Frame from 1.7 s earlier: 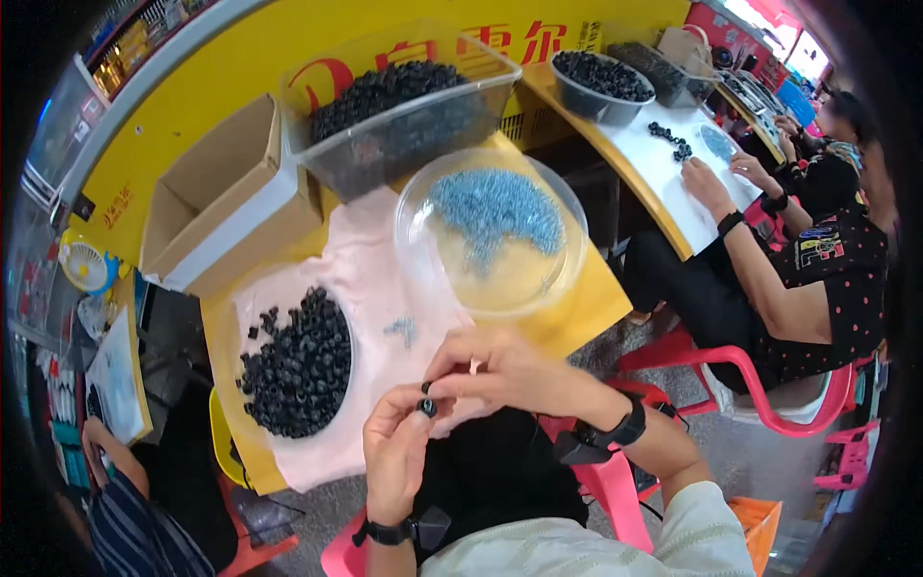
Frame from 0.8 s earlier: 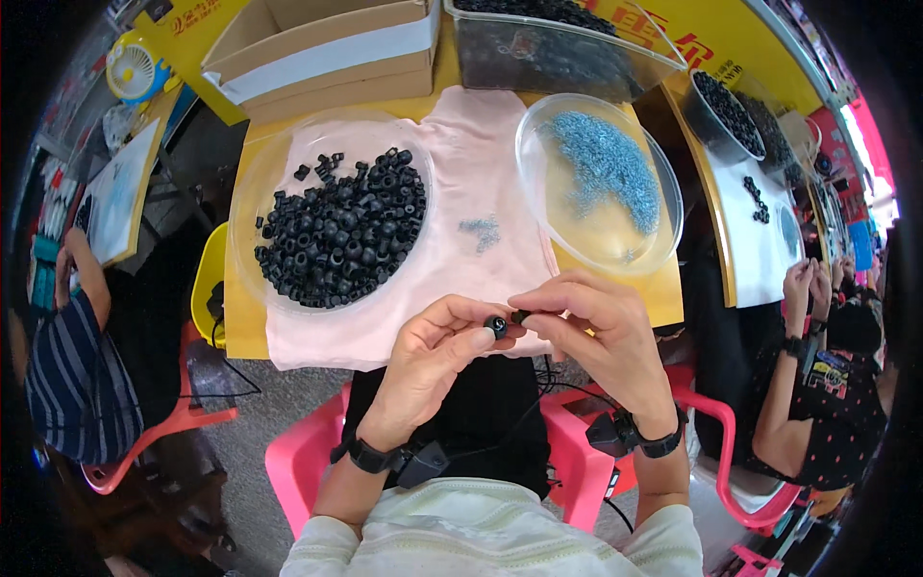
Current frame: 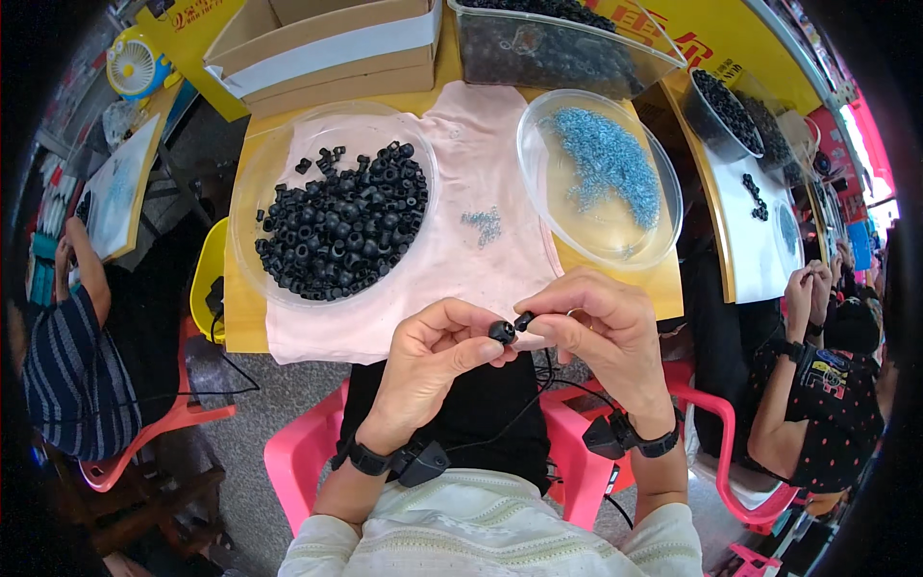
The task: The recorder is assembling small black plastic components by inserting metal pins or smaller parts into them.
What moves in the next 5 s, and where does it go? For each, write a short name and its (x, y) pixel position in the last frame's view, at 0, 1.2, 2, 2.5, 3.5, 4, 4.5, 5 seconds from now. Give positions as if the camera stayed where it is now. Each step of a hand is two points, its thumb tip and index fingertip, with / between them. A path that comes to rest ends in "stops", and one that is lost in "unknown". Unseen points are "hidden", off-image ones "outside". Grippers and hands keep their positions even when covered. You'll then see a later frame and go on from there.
left hand: (492, 345)/(495, 321) (488, 344)/(494, 323) (486, 337)/(489, 330) (494, 342)/(501, 338) (493, 323)/(517, 316) (497, 339)/(508, 323) (493, 340)/(506, 327) (496, 332)/(504, 325)
right hand: (535, 326)/(526, 306) (518, 334)/(514, 312) (521, 330)/(517, 310) (514, 359)/(521, 315) (524, 341)/(537, 300) (527, 349)/(537, 312) (522, 353)/(531, 325) (515, 353)/(524, 316)

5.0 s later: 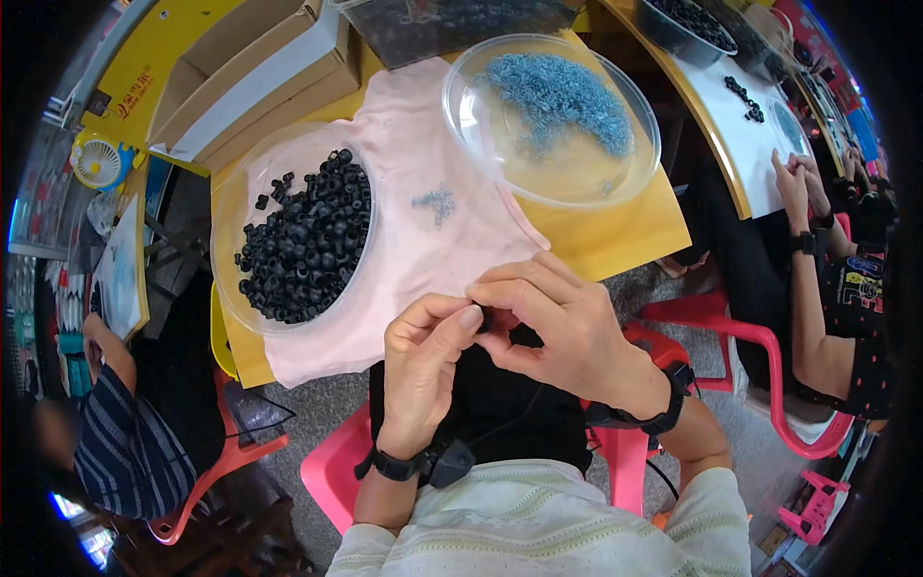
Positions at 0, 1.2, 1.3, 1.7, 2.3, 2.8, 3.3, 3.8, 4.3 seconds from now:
round black plastic cord-lock body: (483, 322) (477, 297) (477, 296) (472, 296) (460, 268) outside hidden hidden hidden
left hand: (465, 315)/(474, 304) (458, 302)/(485, 294) (456, 298)/(483, 290) (453, 291)/(481, 295) (398, 278)/(457, 272) (333, 309)/(381, 301) (259, 307)/(283, 293) (300, 309)/(329, 302) (331, 301)/(350, 278)
right hand: (493, 332)/(485, 291) (482, 317)/(483, 280) (479, 314)/(485, 283) (473, 310)/(486, 293) (459, 277)/(467, 249) outside outside (356, 151)/(356, 148) (356, 244)/(349, 215)

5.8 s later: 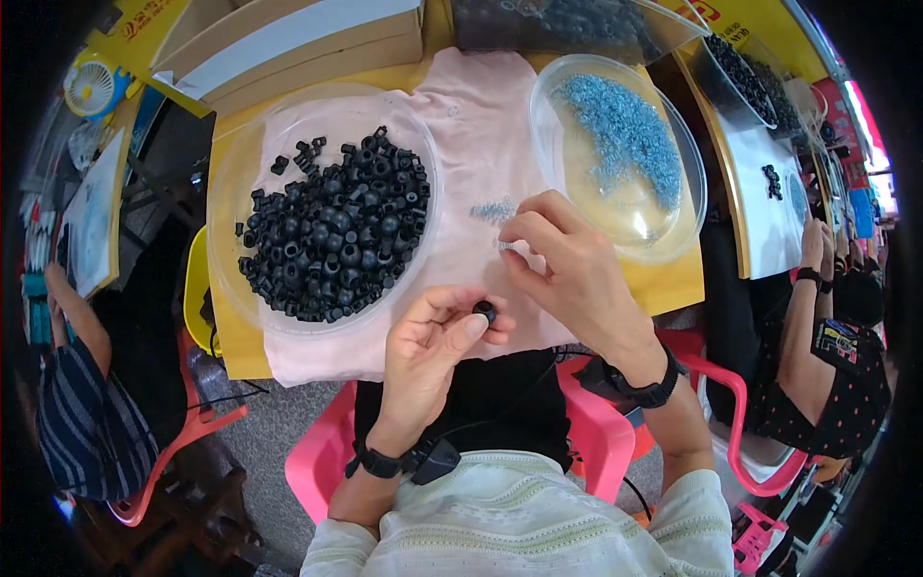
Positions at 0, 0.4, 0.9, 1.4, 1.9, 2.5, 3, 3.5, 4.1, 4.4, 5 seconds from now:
round black plastic cord-lock body: (483, 312) (478, 312) (473, 312) (488, 343) (503, 374) (446, 340) (466, 357) (477, 360) (458, 353) (469, 358) (500, 369)
small metal spring: (503, 245) (511, 267) (521, 299) (533, 338) (518, 380) (447, 340) (470, 358) (481, 361) (461, 355) (472, 358) hidden
small black plastic plunger: hidden hidden hidden hidden hidden hidden hidden hidden (452, 264) (506, 362) (523, 381)
left hand: (475, 319)/(480, 292) (471, 319)/(478, 290) (466, 320)/(472, 289) (488, 356)/(484, 321) (499, 389)/(502, 347) (428, 347)/(445, 318) (454, 364)/(467, 338) (465, 368)/(478, 343) (446, 362)/(458, 322) (455, 373)/(463, 337) (487, 378)/(493, 348)
right hand: (516, 260)/(520, 240) (529, 276)/(524, 249) (508, 283)/(512, 269) (543, 342)/(535, 322) (527, 391)/(523, 372) (441, 314)/(433, 281) (363, 115)/(369, 118) (336, 138)/(333, 135) (467, 285)/(451, 254) (527, 364)/(508, 344) (535, 391)/(517, 367)

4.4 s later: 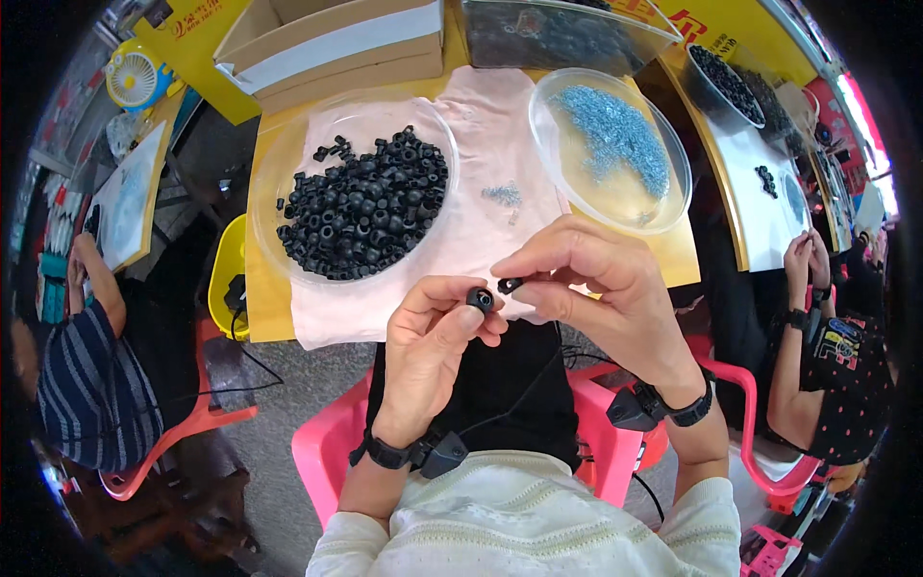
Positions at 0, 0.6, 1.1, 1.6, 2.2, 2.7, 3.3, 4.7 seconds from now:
round black plastic cord-lock body: (479, 300) (507, 317) (510, 310) (513, 302) (523, 296) (532, 303) (519, 291) (529, 221)
small black plastic plunger: (509, 286) (526, 314) (526, 305) (522, 289) (530, 282) (536, 289) (522, 280) (533, 210)
left hand: (466, 311)/(474, 284) (495, 323)/(500, 299) (500, 320)/(500, 300) (500, 308)/(507, 294) (505, 299)/(518, 286) (515, 296)/(533, 301) (501, 290)/(521, 288) (447, 262)/(473, 266)
right hand: (528, 289)/(511, 268) (538, 328)/(520, 297) (534, 311)/(521, 287) (533, 292)/(529, 285) (534, 309)/(538, 274) (536, 314)/(550, 286) (526, 305)/(531, 269) (537, 237)/(539, 189)

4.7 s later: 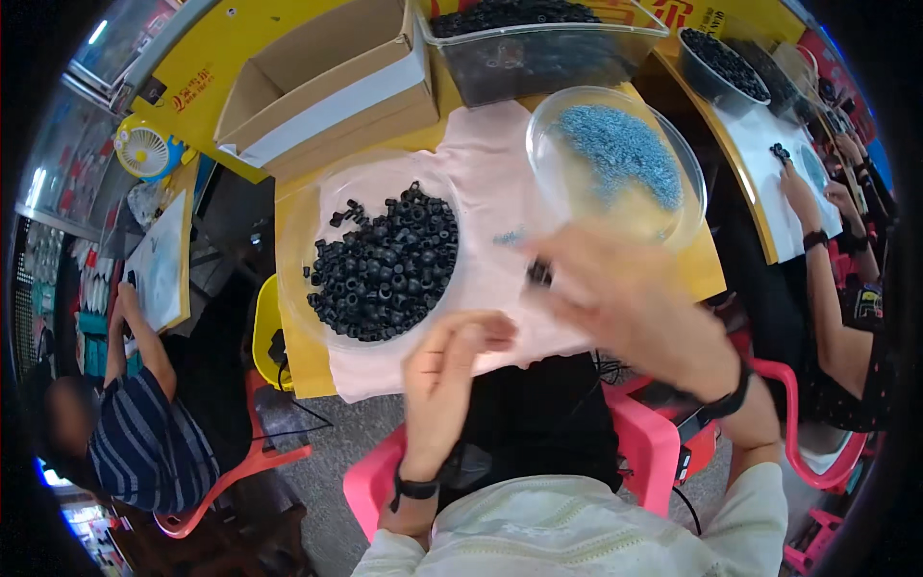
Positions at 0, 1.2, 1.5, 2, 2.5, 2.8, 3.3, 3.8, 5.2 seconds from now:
round black plastic cord-lock body: hidden (379, 295) (445, 344) (511, 349) (528, 357) (514, 349) (491, 340) (516, 354) (540, 370)
small metal spring: hidden hidden hidden (559, 329) (542, 356) (522, 349) (493, 340) (519, 354) hidden
left hand: (464, 322)/(491, 321) (396, 303)/(368, 284) (424, 348)/(434, 322) (494, 348)/(507, 326) (518, 367)/(521, 344) (502, 354)/(509, 332) (481, 342)/(491, 333) (509, 362)/(512, 344) (537, 384)/(531, 360)
right hand: (548, 288)/(544, 241) (555, 279)/(550, 273) (555, 279)/(546, 272) (574, 334)/(564, 318) (550, 363)/(545, 345) (531, 367)/(522, 336) (454, 224)/(458, 214) (430, 191)/(431, 192) (569, 373)/(566, 358)

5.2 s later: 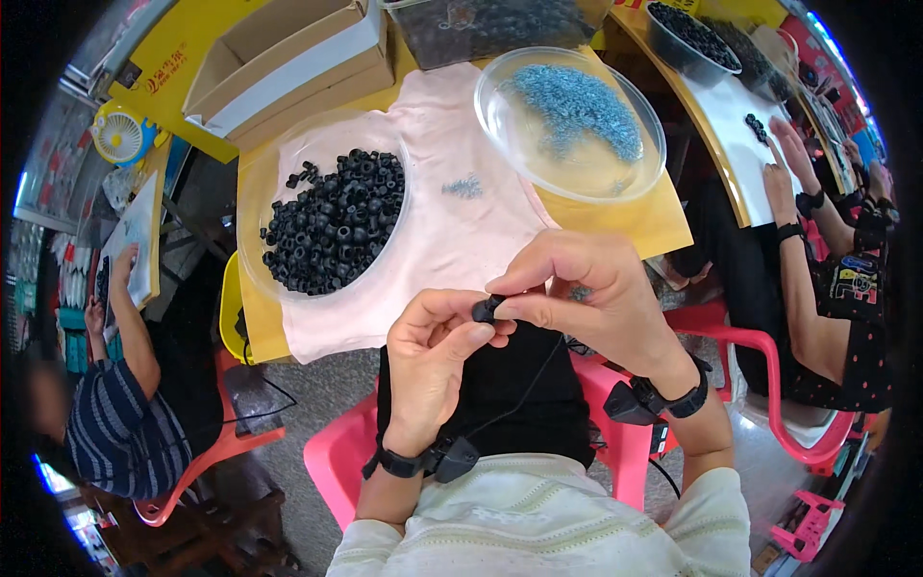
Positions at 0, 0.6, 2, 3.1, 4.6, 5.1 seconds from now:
round black plastic cord-lock body: (483, 312) (499, 296) (508, 289) (519, 331) hidden hidden
small black plastic plunger: (496, 300) (502, 280) (510, 277) hidden hidden hidden
left hand: (480, 327)/(473, 302) (482, 305)/(486, 293) (487, 284)/(499, 273) (494, 321)/(531, 318) (302, 247)/(300, 230) (335, 267)/(335, 251)
right hand: (509, 308)/(505, 292) (519, 310)/(513, 272) (515, 304)/(517, 267) (522, 352)/(516, 308) (417, 77)/(419, 67) (369, 153)/(370, 153)

